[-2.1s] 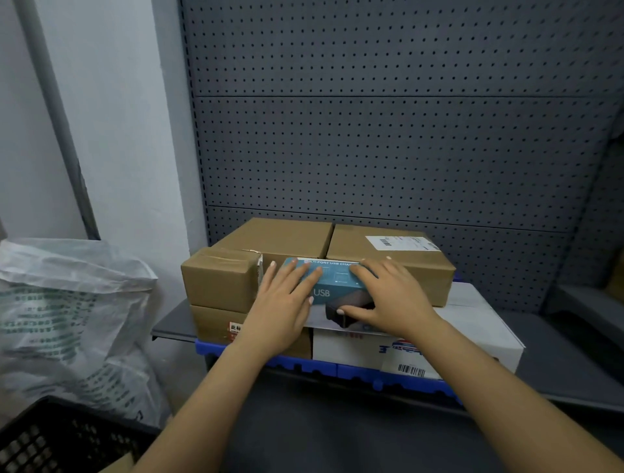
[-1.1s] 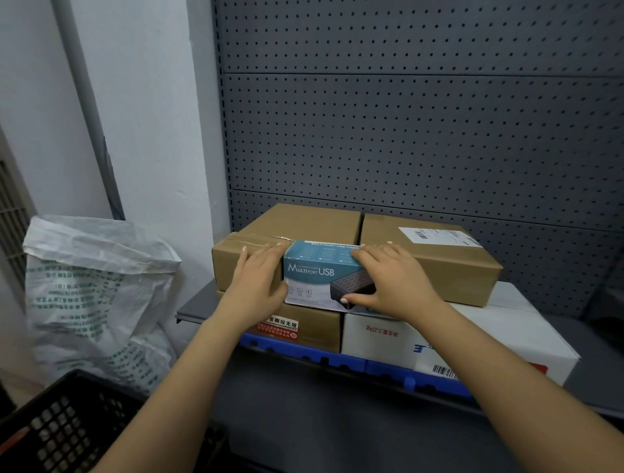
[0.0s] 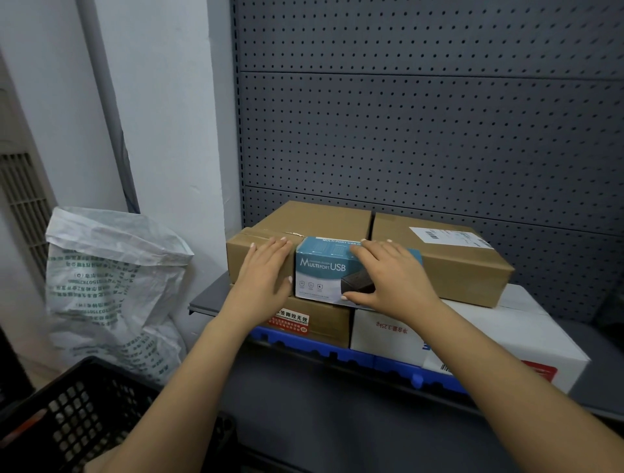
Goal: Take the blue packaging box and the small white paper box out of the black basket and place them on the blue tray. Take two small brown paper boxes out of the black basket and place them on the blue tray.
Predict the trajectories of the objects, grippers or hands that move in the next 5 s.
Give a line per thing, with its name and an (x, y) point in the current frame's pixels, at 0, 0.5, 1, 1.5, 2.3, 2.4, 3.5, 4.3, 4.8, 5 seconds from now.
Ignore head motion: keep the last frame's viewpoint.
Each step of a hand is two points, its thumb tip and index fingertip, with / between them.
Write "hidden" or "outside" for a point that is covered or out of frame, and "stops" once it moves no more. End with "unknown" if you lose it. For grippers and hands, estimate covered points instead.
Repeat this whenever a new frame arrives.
blue USB packaging box: (353, 274) (366, 273) stops
small brown paper box: (153, 450) (153, 450) (153, 450) (141, 466) outside outside (8, 439) (78, 280) (150, 226) (164, 219)
long narrow brown paper box: hidden hidden outside outside outside outside (75, 439) (177, 295) (256, 252) (273, 238)
left hand: (290, 272)/(290, 234) (201, 362)/(194, 310) (91, 467)/(77, 409) outside/(106, 430) outside outside outside (99, 347)/(24, 274) (180, 277)/(111, 210) (197, 270)/(132, 203)
right hand: (345, 297)/(356, 253) (247, 363)/(255, 305) (135, 452)/(131, 385) outside/(137, 420) outside/(119, 454) outside/(118, 461) outside/(61, 405) (229, 347)/(169, 277) (291, 310)/(249, 234) (304, 306)/(265, 230)

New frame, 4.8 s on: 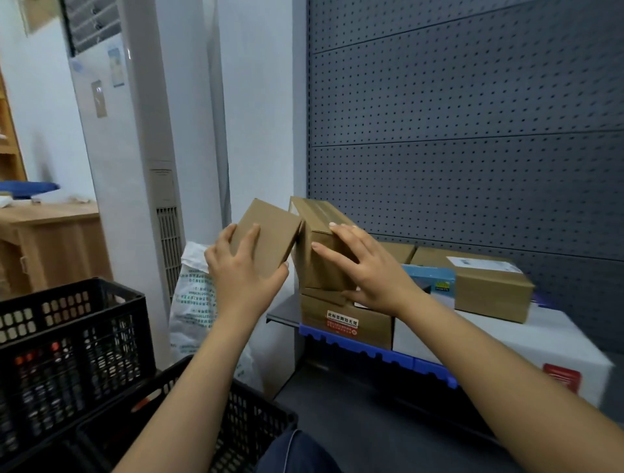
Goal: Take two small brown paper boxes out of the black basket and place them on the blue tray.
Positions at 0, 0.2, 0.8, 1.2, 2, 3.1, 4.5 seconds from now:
small brown paper box: (265, 239) (273, 235) (373, 228) (437, 229) (459, 248) (462, 250) (476, 243)
long narrow brown paper box: (324, 243) (332, 237) (429, 230) (500, 234) (579, 264) (562, 292) (565, 293)
left hand: (283, 262)/(256, 226) (292, 259)/(265, 223) (388, 248)/(362, 218) (453, 247)/(428, 218) (473, 244)/(452, 233) (474, 246)/(453, 233) (485, 239)/(465, 227)
right hand: (342, 291)/(320, 239) (350, 290)/(328, 237) (440, 284)/(424, 231) (518, 290)/(496, 235) (607, 330)/(576, 265) (551, 323)/(582, 280) (564, 323)/(570, 274)

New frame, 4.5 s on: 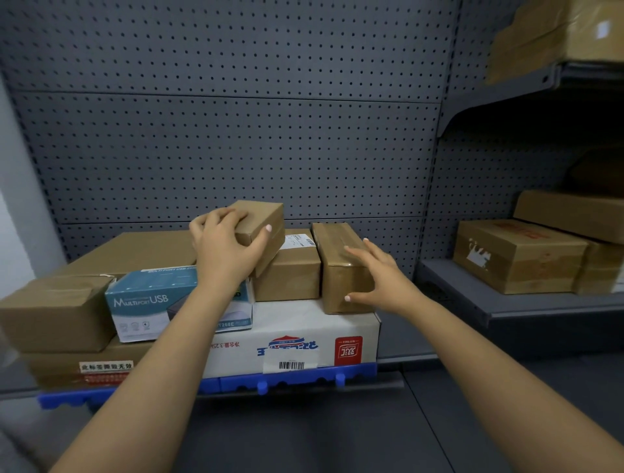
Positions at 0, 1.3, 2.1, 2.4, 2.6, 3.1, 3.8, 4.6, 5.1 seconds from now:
small brown paper box: (253, 232) (271, 249) (284, 318) (285, 333) (284, 330) (288, 323) (289, 311) (288, 302) (281, 292)
left hand: (266, 225)/(246, 210) (285, 250)/(267, 228) (288, 328)/(281, 290) (289, 342)/(284, 304) (284, 345)/(280, 301) (229, 296)/(220, 269) (252, 307)/(241, 272) (284, 315)/(267, 259) (286, 323)/(270, 256)
right hand: (345, 297)/(346, 245) (333, 289)/(347, 255) (309, 345)/(304, 280) (307, 365)/(295, 301) (311, 364)/(297, 305) (314, 359)/(303, 304) (309, 352)/(299, 295) (319, 340)/(300, 296) (293, 327)/(291, 254)

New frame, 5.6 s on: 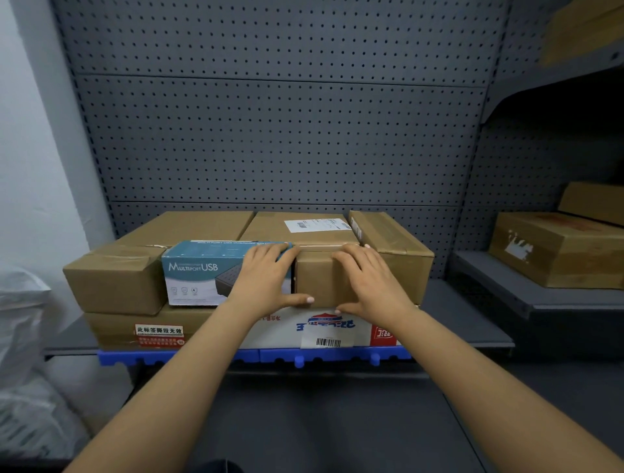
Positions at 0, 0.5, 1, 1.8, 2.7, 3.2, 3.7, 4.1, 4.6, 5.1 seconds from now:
left hand: (313, 295)/(296, 243) (301, 292)/(296, 248) (295, 297)/(293, 242) (296, 294)/(297, 242) (297, 293)/(299, 243) (277, 288)/(273, 234) (166, 283)/(145, 232) (161, 287)/(145, 246) (172, 281)/(153, 242) (176, 287)/(160, 245)
right hand: (334, 307)/(333, 251) (332, 295)/(329, 250) (335, 300)/(326, 245) (338, 292)/(325, 246) (332, 285)/(320, 245) (315, 283)/(305, 241) (238, 282)/(232, 236) (246, 282)/(239, 244) stops

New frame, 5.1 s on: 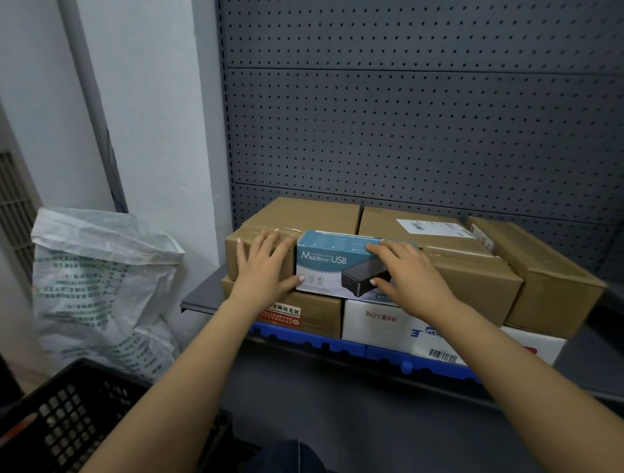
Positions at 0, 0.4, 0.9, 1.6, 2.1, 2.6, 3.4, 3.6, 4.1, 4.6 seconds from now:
small brown paper box: (473, 285) (473, 285) (473, 285) (460, 283) (460, 286) stops
left hand: (303, 272)/(293, 231) (297, 272)/(285, 231) (331, 269)/(323, 224) (411, 290)/(410, 244) (429, 295)/(430, 249) (434, 292)/(435, 249) (427, 287)/(426, 248) stops
right hand: (372, 276)/(369, 239) (364, 274)/(360, 238) (414, 290)/(424, 236) (435, 295)/(439, 246) (442, 294)/(443, 247) (498, 300)/(510, 243) (505, 294)/(506, 255) (508, 290)/(508, 255) (505, 291)/(505, 251) (505, 295)/(499, 247)

